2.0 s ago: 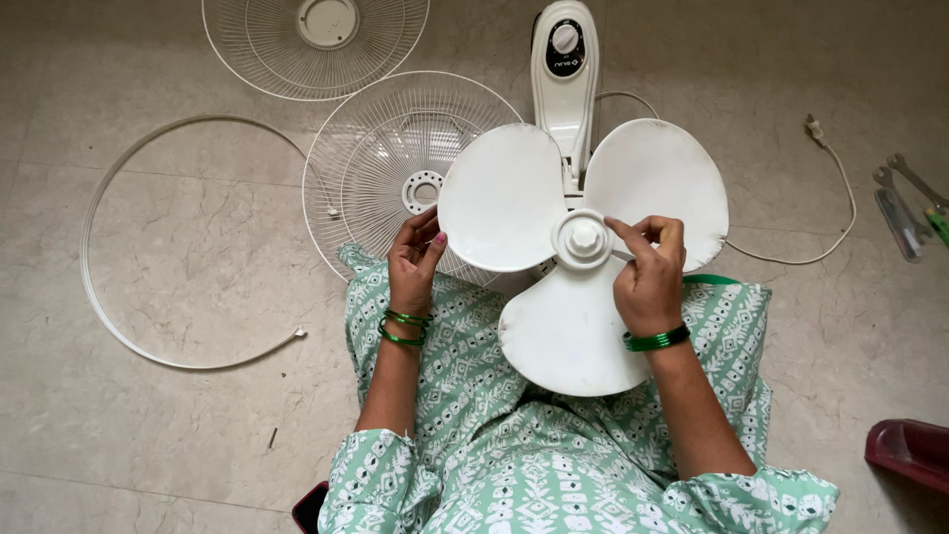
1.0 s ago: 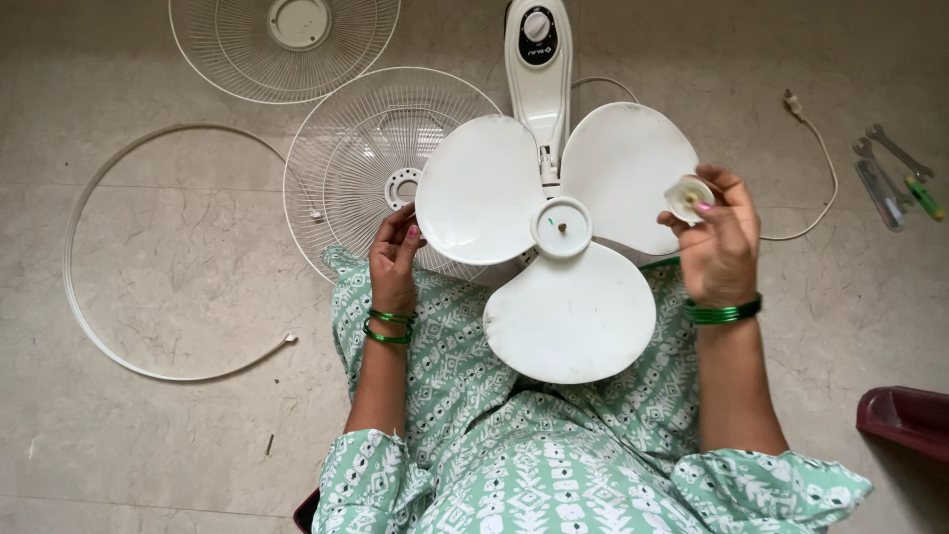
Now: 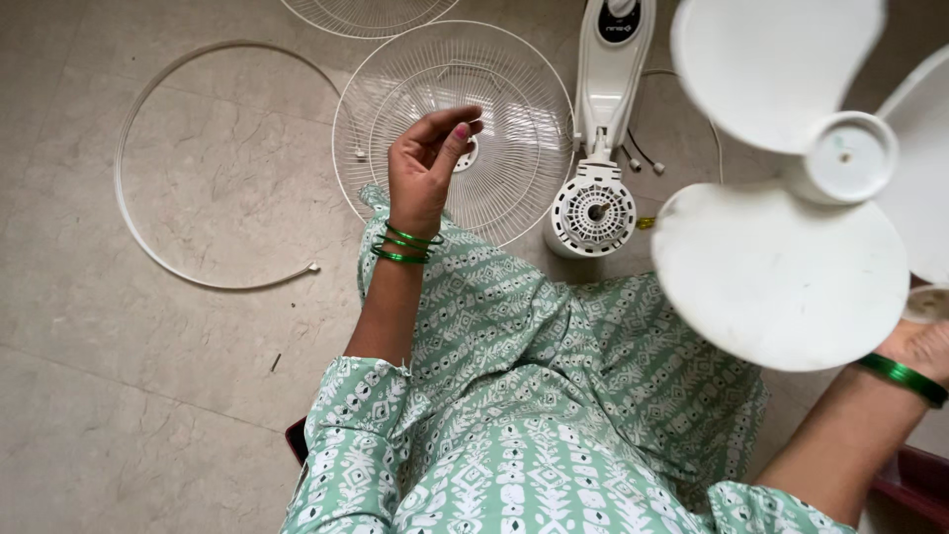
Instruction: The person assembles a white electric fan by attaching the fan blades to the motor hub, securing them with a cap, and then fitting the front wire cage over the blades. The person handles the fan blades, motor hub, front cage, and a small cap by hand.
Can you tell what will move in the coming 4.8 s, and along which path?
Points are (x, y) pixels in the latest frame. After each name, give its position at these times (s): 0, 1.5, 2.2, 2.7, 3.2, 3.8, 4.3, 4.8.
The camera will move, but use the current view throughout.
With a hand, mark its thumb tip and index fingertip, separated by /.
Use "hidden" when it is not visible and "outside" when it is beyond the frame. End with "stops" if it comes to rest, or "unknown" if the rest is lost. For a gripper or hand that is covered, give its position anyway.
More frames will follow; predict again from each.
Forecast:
white three-blade fan propeller: (845, 157) (830, 252) stops
small white blade cap: (928, 304) hidden (642, 242) stops
white perforated lock nut: (596, 214) (596, 214) (583, 225) (583, 231) (580, 224) (569, 220) stops
white fan body with motor: (603, 116) (603, 116) (585, 119) (583, 117) stops
left hand: (462, 126)/(468, 106) (350, 198)/(333, 193) (571, 264)/(604, 175) (589, 262)/(591, 178) (596, 247)/(571, 171) (555, 258)/(577, 161) (573, 255)/(574, 165) (595, 254)/(556, 163)
right hand: outside/(923, 273) (672, 245)/(672, 232) (557, 273)/(646, 187) (550, 255)/(632, 202) (559, 238)/(626, 202) (539, 255)/(632, 197) (541, 250)/(628, 200) (550, 239)/(632, 203)

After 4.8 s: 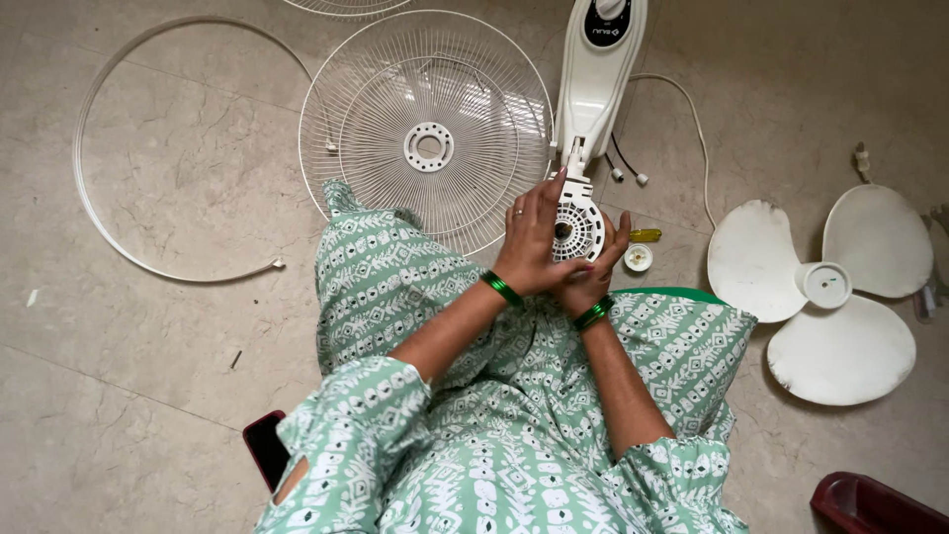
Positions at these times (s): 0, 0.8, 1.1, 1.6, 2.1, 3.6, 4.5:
left hand: (589, 267)/(556, 173) (590, 253)/(557, 184) (590, 282)/(561, 178) (572, 268)/(571, 179) (563, 276)/(565, 168) (592, 277)/(527, 183) (540, 284)/(479, 220)
right hand: (545, 248)/(630, 218) (550, 247)/(620, 219) (534, 256)/(621, 219) (538, 252)/(623, 220) (525, 263)/(622, 225) (539, 250)/(620, 224) (527, 264)/(621, 222)

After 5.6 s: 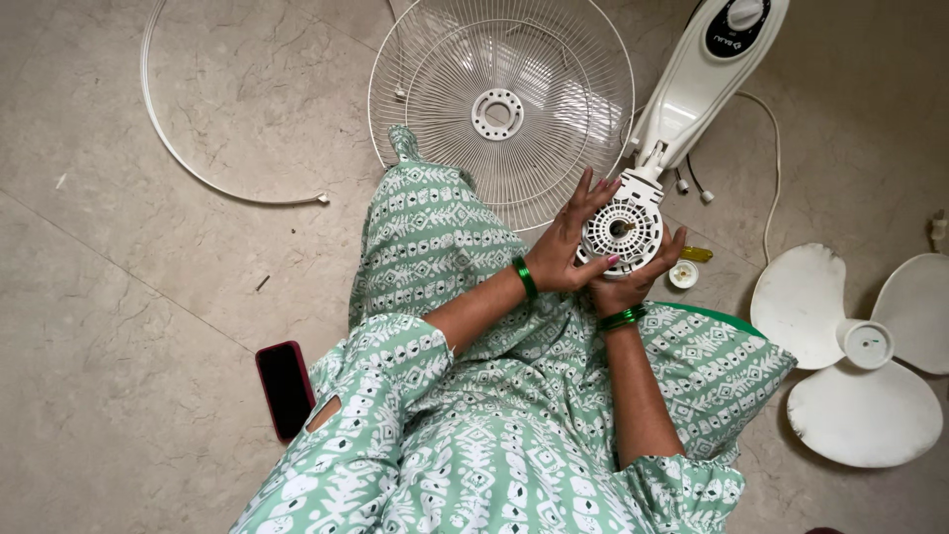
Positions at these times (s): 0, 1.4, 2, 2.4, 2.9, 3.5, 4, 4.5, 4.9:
white perforated lock nut: (620, 230) (615, 229) (610, 192) (597, 307) (768, 278) (713, 296) stops
white wire grille with open hub: (497, 114) (497, 114) (497, 114) (497, 114) (506, 121) (496, 116) (469, 41) outside (714, 159)
left hand: (614, 259)/(588, 172) (612, 268)/(587, 170) (625, 243)/(545, 151) (586, 343)/(576, 273) (401, 127)/(399, 135) (382, 117)/(393, 125) (322, 32)/(337, 30) (249, 127)/(302, 75) (436, 205)/(482, 168)
right hand: (583, 247)/(686, 231) (586, 241)/(679, 228) (574, 267)/(678, 231) (635, 332)/(637, 312) (766, 303)/(770, 301) (728, 298)/(736, 293) (748, 296)/(750, 297) (779, 293)/(799, 275) (937, 419)/(899, 319)

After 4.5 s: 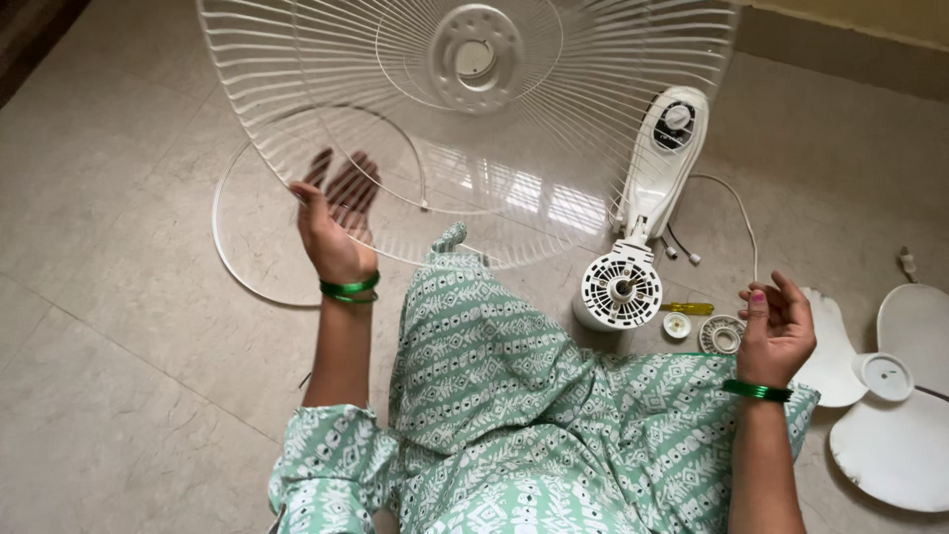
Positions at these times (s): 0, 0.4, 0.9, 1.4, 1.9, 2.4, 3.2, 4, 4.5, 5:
white wire grille with open hub: (474, 59) (662, 176) (643, 326) (654, 345) (663, 249) (628, 256) (620, 264) stops
left hand: (292, 186)/(331, 152) (434, 230)/(470, 205) (500, 218)/(524, 209) (615, 270)/(614, 188) (458, 256)/(494, 212) (475, 239)/(489, 212) (482, 237)/(491, 218) (478, 258)/(481, 239) (476, 271)/(476, 250) (474, 271)/(478, 251)
right hand: (758, 291)/(774, 275) (906, 360)/(856, 285) outside (903, 319)/(898, 294) (898, 332)/(850, 339) (827, 334)/(784, 341) (804, 348)/(770, 355) (808, 347)/(776, 346) (807, 338)/(783, 339) (803, 336)/(775, 339)

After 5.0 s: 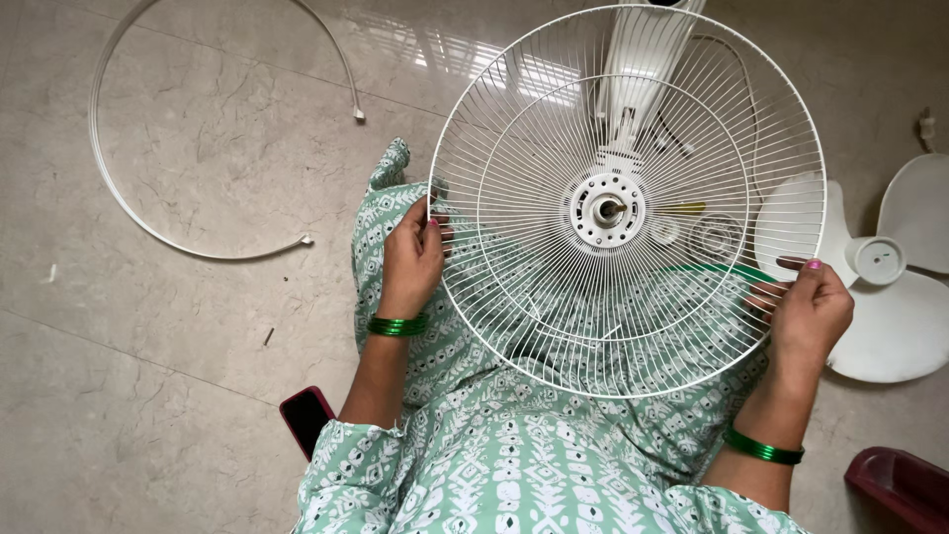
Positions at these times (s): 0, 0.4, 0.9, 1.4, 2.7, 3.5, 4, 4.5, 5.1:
white perforated lock nut: (715, 237) (715, 237) (715, 237) (720, 244) outside (706, 203) (664, 195) (665, 193) (680, 191)
smartphone in red case: (307, 420) (307, 420) (307, 420) (307, 420) (307, 420) (307, 420) (325, 417) (325, 402) (324, 406)
left hand: (434, 222)/(435, 194) (437, 229)/(437, 199) (411, 198)/(410, 183) (401, 196)/(390, 155) (401, 207)/(375, 166) (419, 261)/(386, 232) (354, 403)/(286, 409) (353, 389)/(294, 395) (346, 396)/(320, 392)
right hand: (815, 260)/(782, 261) (815, 258)/(782, 263) (825, 241)/(806, 235) (715, 240)/(739, 206) outside (693, 236)/(739, 175) (631, 235)/(695, 164) (635, 235)/(694, 169) (653, 237)/(717, 181)

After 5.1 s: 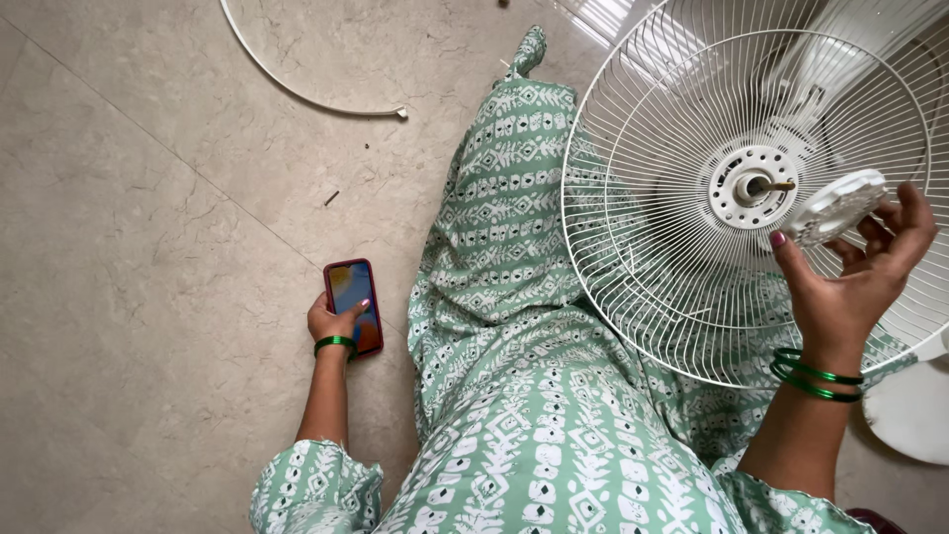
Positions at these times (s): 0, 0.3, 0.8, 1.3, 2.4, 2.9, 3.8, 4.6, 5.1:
white perforated lock nut: (833, 208) (846, 214) (873, 215) (868, 213) (865, 212) (872, 216) (812, 195) (778, 190) (780, 191)
white wire grille with open hub: (752, 187) (752, 187) (752, 187) (752, 187) (752, 187) (752, 187) (752, 187) (775, 185) (777, 185)
smartphone in red case: (353, 306) (356, 302) (357, 300) (358, 296) (357, 293) (358, 294) (387, 296) stops
left hand: (370, 304)/(344, 292) (354, 301)/(349, 278) (354, 292)/(353, 278) (367, 293)/(352, 283) (357, 312)/(336, 286) (359, 298)/(336, 278) (623, 55)/(623, 0) (630, 59)/(636, 15) (633, 62)/(638, 16)
right hand: (776, 248)/(891, 208) (789, 255)/(911, 217) (810, 258)/(888, 230) (805, 255)/(887, 223) (809, 246)/(866, 222) (818, 235)/(882, 216) (765, 239)/(862, 157) (732, 231)/(812, 153) (725, 235)/(833, 141)

